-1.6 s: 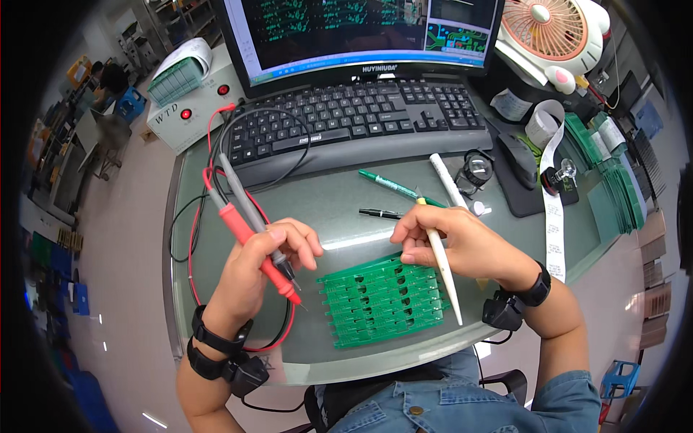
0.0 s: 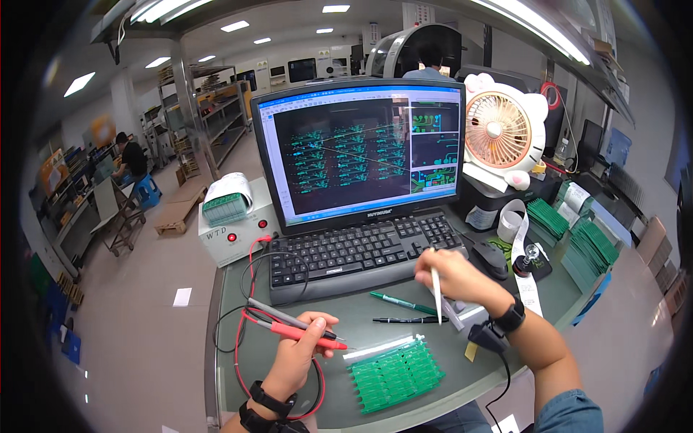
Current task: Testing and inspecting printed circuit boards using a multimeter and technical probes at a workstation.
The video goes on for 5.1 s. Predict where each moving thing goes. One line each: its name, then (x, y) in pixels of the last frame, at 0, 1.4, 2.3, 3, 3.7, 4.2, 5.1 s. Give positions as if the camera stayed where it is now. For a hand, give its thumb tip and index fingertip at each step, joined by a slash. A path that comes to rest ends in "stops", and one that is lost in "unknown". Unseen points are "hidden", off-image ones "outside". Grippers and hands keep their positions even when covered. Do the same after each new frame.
red test probe: (306, 337) (309, 332) (391, 354) stops
gray test probe: (292, 320) (313, 316) (417, 335) stops
white craft knife with yellow grip: (436, 291) (605, 251) (552, 345) (541, 267) (534, 261) (566, 291) (562, 303)
long white printed paper strip: (525, 281) (525, 281) (522, 290) (521, 299) (523, 289) stops
left hand: (318, 320)/(332, 322) (297, 308)/(298, 329) (333, 334)/(322, 338) (524, 355)/(527, 328) (522, 361)/(528, 330) (527, 351)/(528, 323) unknown
right hand: (419, 278)/(422, 272) (595, 255)/(605, 245) (538, 343)/(536, 330) (533, 262)/(533, 247) (524, 259)/(522, 244) (549, 290)/(537, 289) (547, 304)/(546, 301)

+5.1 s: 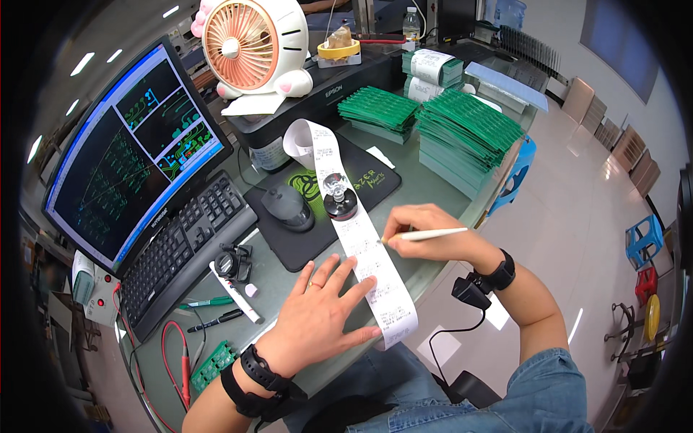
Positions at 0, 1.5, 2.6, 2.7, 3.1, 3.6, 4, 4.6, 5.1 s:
red test probe: (185, 379) (133, 371) (136, 376) (137, 374) (139, 374) (131, 351) (146, 336) (191, 377) (193, 376)
gray test probe: (196, 357) hidden (134, 367) (134, 364) (136, 361) (126, 337) (140, 327) (187, 361) (188, 359)
white craft knife with yellow grip: (426, 234) (487, 330) (235, 177) (242, 178) (230, 188) (221, 297) (235, 359) (235, 188) (243, 173)
green circuit board panel: (215, 368) (215, 368) (215, 368) (215, 368) (215, 368) (215, 368) (223, 388) stops
right hand: (395, 245)/(396, 239) (414, 313)/(404, 290) (225, 176)/(229, 171) (231, 177)/(236, 172) (218, 188)/(221, 183) (203, 307)/(203, 290) (244, 387)/(216, 356) (218, 187)/(224, 187) (232, 166)/(237, 163)

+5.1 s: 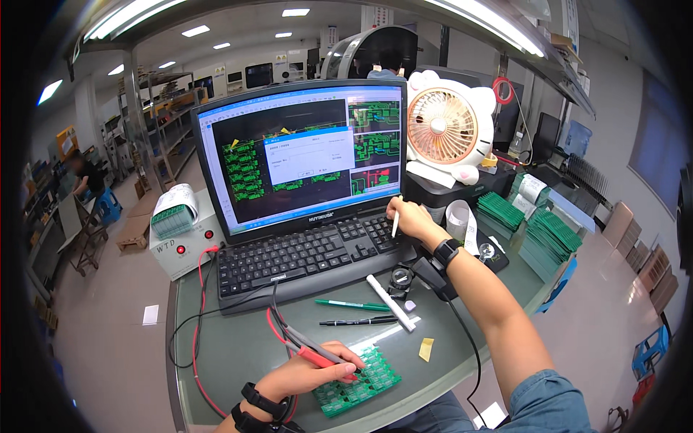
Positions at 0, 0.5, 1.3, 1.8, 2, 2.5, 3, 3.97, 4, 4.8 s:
red test probe: (327, 364) (329, 363) (283, 327) (250, 310) (253, 312) (263, 348) (270, 359) (274, 360) (274, 360) (280, 360)
gray test probe: (317, 347) (318, 344) (271, 316) (238, 297) (241, 300) (250, 332) (256, 336) (260, 337) (259, 336) (265, 335)
white craft knife with yellow grip: (396, 219) (389, 223) (389, 322) (374, 369) (379, 371) (447, 247) (445, 253) (442, 255) (441, 255) (461, 262)
left hand: (354, 367)/(360, 367) (356, 365)/(364, 366) (306, 318)/(315, 320) (257, 289)/(278, 300) (271, 299)/(279, 298) (281, 344)/(289, 338) (293, 365)/(291, 357) (296, 367)/(294, 358) stops
right hand: (391, 209)/(393, 208) (380, 217)/(381, 217) (367, 333)/(364, 320) (384, 394)/(345, 365) (388, 394)/(351, 370) (431, 245)/(433, 234) (431, 256)/(435, 238) (432, 258)/(434, 241) (432, 258)/(434, 241) (434, 240)/(423, 246)

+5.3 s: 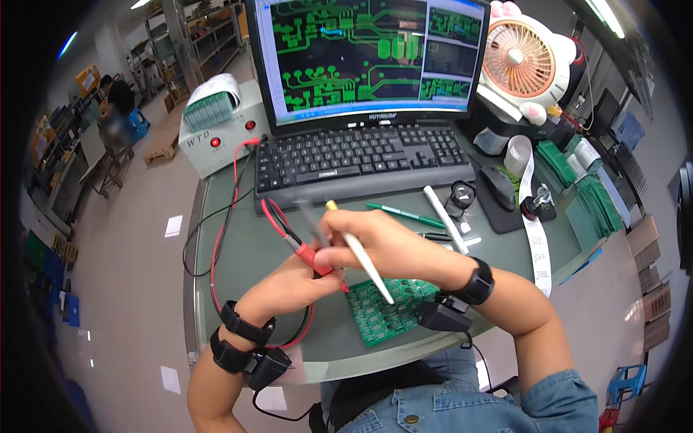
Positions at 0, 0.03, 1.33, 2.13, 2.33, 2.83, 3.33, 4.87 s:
red test probe: (319, 265) (320, 266) (307, 288) (308, 287) (310, 291) (320, 306) (313, 293) (316, 301)
gray test probe: (315, 229) (336, 227) (415, 273) (414, 275) (415, 277) (412, 289) (413, 283) (318, 259)
white craft knife with yellow grip: (362, 255) (370, 254) (414, 283) (414, 286) (413, 289) (401, 295) (401, 293) (426, 263)
left hand: (344, 275)/(342, 262) (344, 274)/(343, 257) (335, 286)/(324, 277) (337, 288)/(326, 277) (337, 293)/(326, 278) (345, 301)/(336, 286) (340, 294)/(330, 279) (344, 297)/(345, 280)
right hand: (324, 259)/(330, 241) (328, 256)/(338, 240) (376, 295)/(387, 286) (376, 296)/(387, 287) (374, 299)/(387, 288) (365, 302)/(383, 290) (365, 298)/(387, 288) (386, 270)/(364, 268)

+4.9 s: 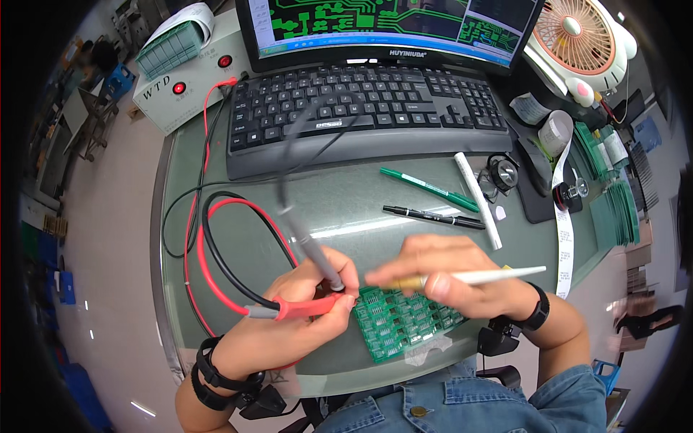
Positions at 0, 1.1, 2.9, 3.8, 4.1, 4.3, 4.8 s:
gray test probe: (313, 249) (287, 238) hidden (285, 237) (285, 236) (287, 239) (292, 256)
white craft knife with yellow grip: (471, 278) (440, 333) (445, 326) (449, 307) (448, 315) (442, 337) (445, 350)
right hand: (416, 286)/(380, 271) (385, 322)/(395, 310) (390, 316)/(398, 306) (396, 314)/(399, 302) (394, 328)/(395, 316) (389, 333)/(385, 321) (381, 340)/(398, 328)

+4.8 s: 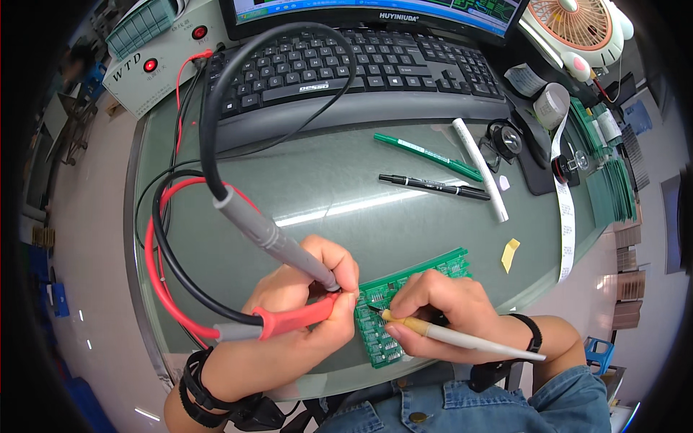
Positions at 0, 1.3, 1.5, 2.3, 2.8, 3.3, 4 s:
white craft knife with yellow grip: (459, 339) (439, 352) (438, 353) (462, 311) (459, 313) (459, 314) (456, 318)
right hand: (385, 332)/(403, 317) (379, 329)/(392, 319) (379, 328)/(392, 318) (397, 317)/(403, 301) (396, 316)/(402, 304) stops

